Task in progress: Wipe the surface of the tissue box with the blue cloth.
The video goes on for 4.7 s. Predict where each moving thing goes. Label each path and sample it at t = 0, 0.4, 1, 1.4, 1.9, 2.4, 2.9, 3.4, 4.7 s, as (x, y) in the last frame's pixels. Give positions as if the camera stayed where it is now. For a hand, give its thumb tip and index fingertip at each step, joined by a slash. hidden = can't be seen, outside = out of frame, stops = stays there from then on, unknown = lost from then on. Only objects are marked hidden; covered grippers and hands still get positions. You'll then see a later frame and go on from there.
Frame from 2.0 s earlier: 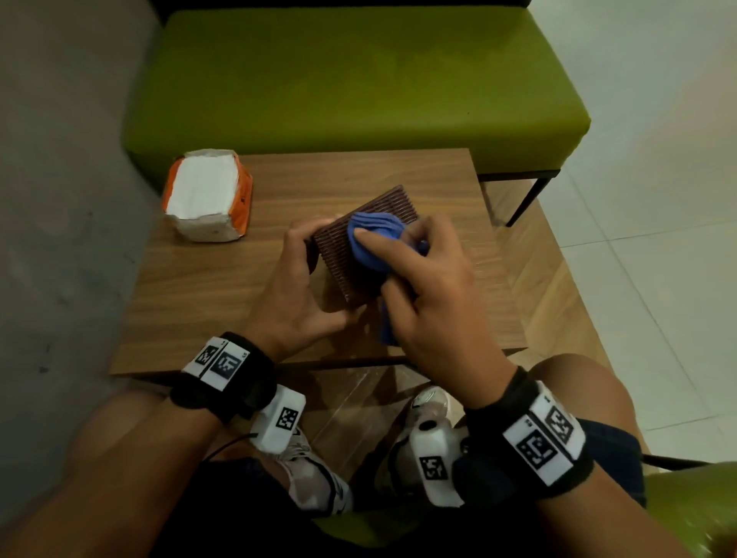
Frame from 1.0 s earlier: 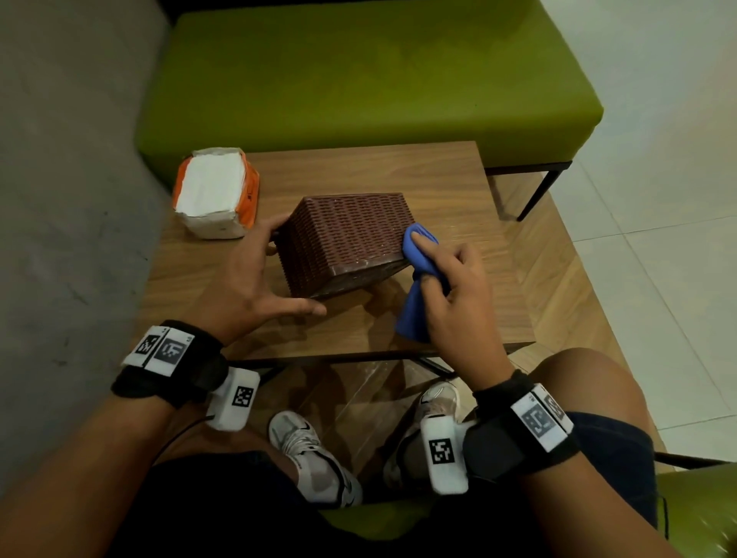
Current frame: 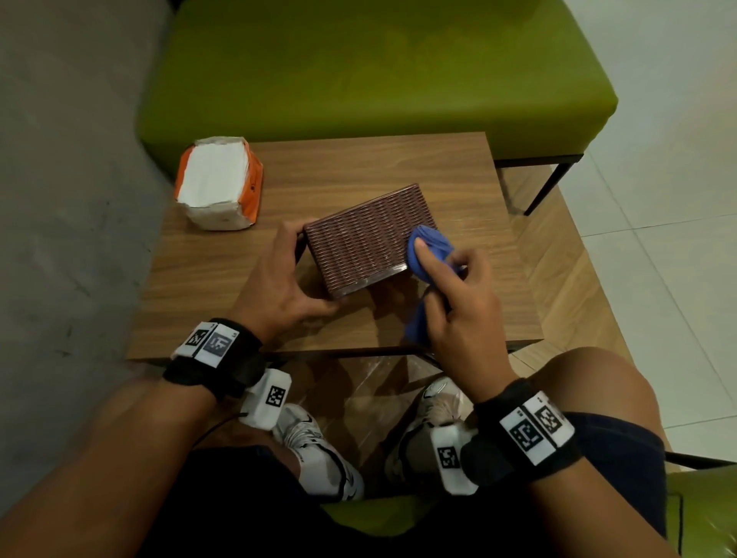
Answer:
brown woven plastic tissue box: (371, 240) (378, 240) (384, 235) (384, 234) (387, 236) (378, 242) (392, 243) (382, 246) (383, 249)
blue cloth: (427, 259) (431, 256) (375, 283) (357, 286) (365, 286) (443, 238) (396, 272) (421, 248) (432, 237)
left hand: (346, 304)/(322, 225) (352, 303)/(329, 226) (356, 303)/(331, 226) (355, 297)/(331, 227) (355, 298)/(330, 228) (357, 305)/(328, 230) (360, 309)/(337, 231) (359, 308)/(333, 232) (363, 313)/(333, 233)
right hand: (437, 288)/(429, 239) (428, 291)/(425, 244) (380, 304)/(371, 261) (360, 318)/(345, 278) (373, 314)/(355, 277) (438, 261)/(436, 227) (399, 295)/(392, 276) (422, 260)/(411, 247) (433, 253)/(425, 221)

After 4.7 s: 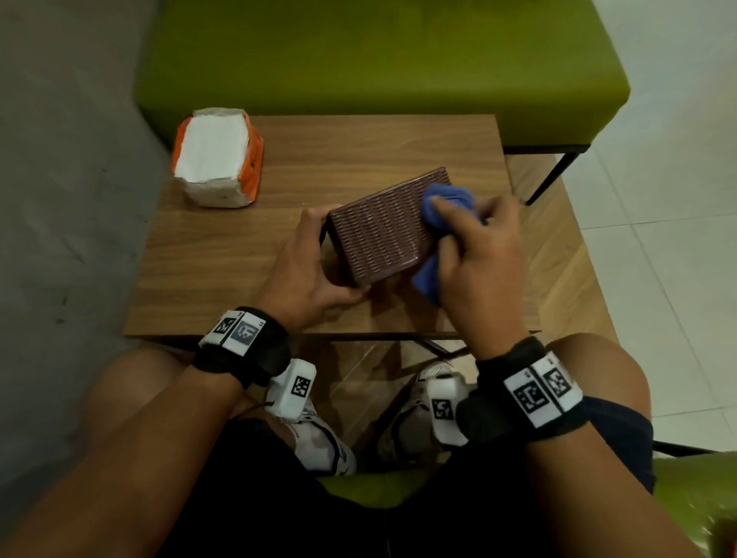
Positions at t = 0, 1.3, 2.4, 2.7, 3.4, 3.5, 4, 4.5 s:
brown woven plastic tissue box: (391, 227) (395, 212) (408, 188) (394, 194) (412, 211) (418, 208) (409, 198) (404, 210)
blue cloth: (443, 216) (450, 278) (398, 264) (479, 235) (468, 222) (402, 241) (406, 227) (457, 164)
left hand: (368, 291)/(342, 209) (369, 279)/(339, 193) (381, 260)/(350, 177) (379, 262)/(345, 180) (389, 268)/(375, 181) stops
right hand: (444, 232)/(437, 200) (457, 261)/(484, 209) (413, 274)/(408, 221) (491, 235)/(496, 190) (464, 260)/(472, 218) (409, 279)/(408, 240) (419, 260)/(411, 224) (459, 202)/(459, 169)

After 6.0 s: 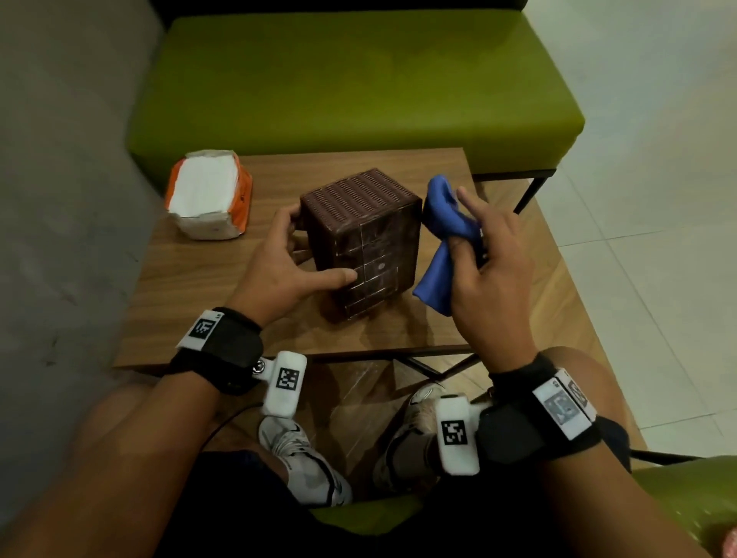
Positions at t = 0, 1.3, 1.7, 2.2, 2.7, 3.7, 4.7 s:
brown woven plastic tissue box: (362, 239) (362, 283) (357, 273) (365, 276) (362, 290) (366, 279) (367, 282)
blue cloth: (447, 236) (383, 233) (371, 218) (383, 216) (381, 258) (404, 232) (407, 230)
left hand: (353, 275)/(318, 207) (335, 262)/(338, 223) (333, 256)/(333, 226) (331, 262)/(329, 223) (331, 273)/(327, 232) (330, 282)/(306, 228) (318, 257)/(316, 237)
right hand: (462, 240)/(464, 192) (395, 261)/(380, 232) (379, 253)/(369, 224) (402, 243)/(386, 210) (388, 280)/(371, 257) (420, 259)/(400, 232) (403, 253)/(390, 240)

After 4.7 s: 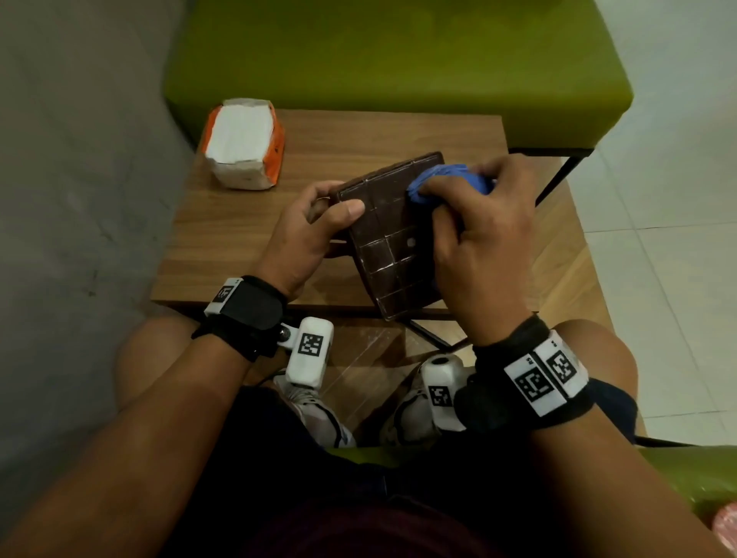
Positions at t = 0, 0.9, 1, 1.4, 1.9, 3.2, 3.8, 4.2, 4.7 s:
brown woven plastic tissue box: (398, 235) (397, 227) (400, 218) (382, 210) (384, 222) (390, 190) (402, 175) (404, 173) (408, 183)
blue cloth: (447, 182) (441, 158) (436, 135) (401, 173) (404, 179) (410, 191) (415, 182) (403, 207) (409, 184)
left hand: (356, 203)/(352, 189) (354, 194)/(353, 185) (357, 190)/(355, 181) (347, 191)/(343, 177) (362, 203)/(363, 208) (346, 212)/(346, 186) (347, 206)/(341, 184) (353, 210)/(344, 200) (359, 218)/(358, 199)
right hand: (440, 204)/(429, 192) (448, 186)/(430, 155) (447, 174)/(431, 142) (412, 201)/(394, 172) (414, 204)/(391, 177) (413, 208)/(401, 200) (413, 202)/(402, 189) (411, 234)/(394, 207) (424, 226)/(395, 192)

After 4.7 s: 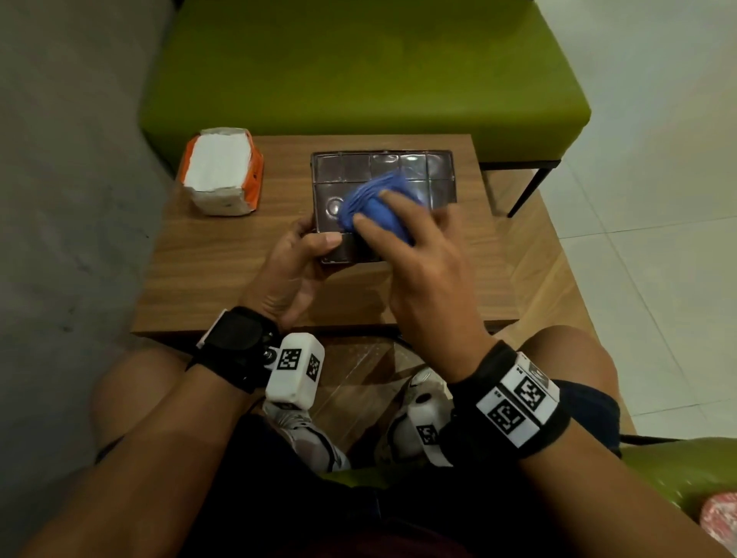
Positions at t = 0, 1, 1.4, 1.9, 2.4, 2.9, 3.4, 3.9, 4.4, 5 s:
brown woven plastic tissue box: (382, 205) (368, 195) (379, 202) (381, 214) (385, 211) (385, 212) (381, 218) (381, 230) (389, 233) (377, 205)
blue cloth: (381, 207) (402, 232) (427, 185) (439, 193) (402, 208) (423, 187) (393, 206) (392, 197) (433, 179) (442, 181)
left hand: (337, 240)/(336, 221) (322, 223)/(324, 220) (342, 246)/(332, 208) (334, 214)/(352, 210) (334, 212)/(355, 206) (341, 219)/(357, 210) (339, 223)/(351, 214) (349, 232)/(353, 213) (350, 234)/(354, 216) (338, 236)/(337, 199)
right hand: (398, 246)/(368, 215) (421, 252)/(398, 242) (443, 211)/(420, 188) (449, 222)/(430, 190) (420, 246)/(404, 214) (433, 227)/(418, 200) (416, 238)/(395, 214) (411, 230)/(394, 202) (444, 217)/(429, 187) (464, 220)/(441, 184)

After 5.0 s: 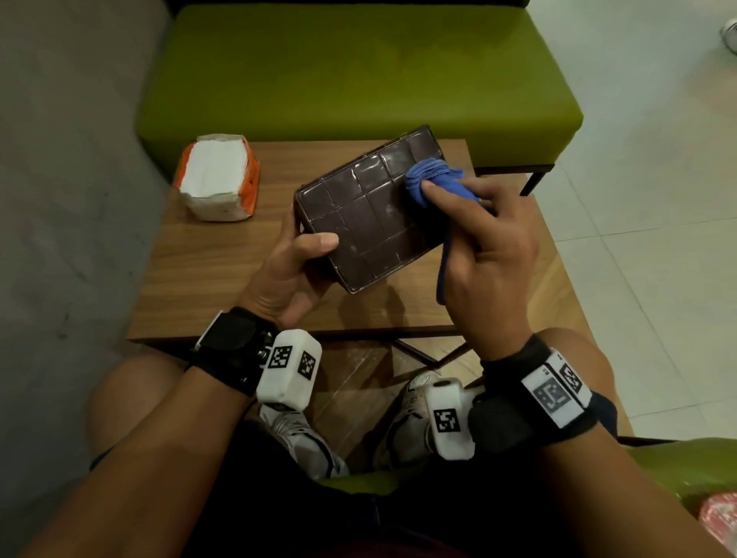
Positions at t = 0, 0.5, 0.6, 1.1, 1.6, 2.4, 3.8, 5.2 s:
brown woven plastic tissue box: (373, 209) (389, 232) (393, 240) (388, 240) (385, 250) (377, 240) (383, 248) (365, 227)
blue cloth: (438, 185) (435, 189) (432, 193) (404, 196) (417, 180) (394, 196) (424, 219) (419, 207)
left hand: (334, 240)/(334, 203) (349, 233)/(369, 231) (355, 241)/(368, 240) (375, 269)/(363, 238) (386, 282)/(351, 246) (371, 272)/(341, 239) (365, 257)/(351, 239) (345, 259)/(328, 219)
right hand: (459, 224)/(436, 188) (450, 204)/(430, 194) (449, 208)/(426, 201) (415, 226)/(401, 196) (419, 203)/(406, 173) (401, 226)/(384, 195) (440, 251)/(416, 222) (424, 241)/(411, 201)

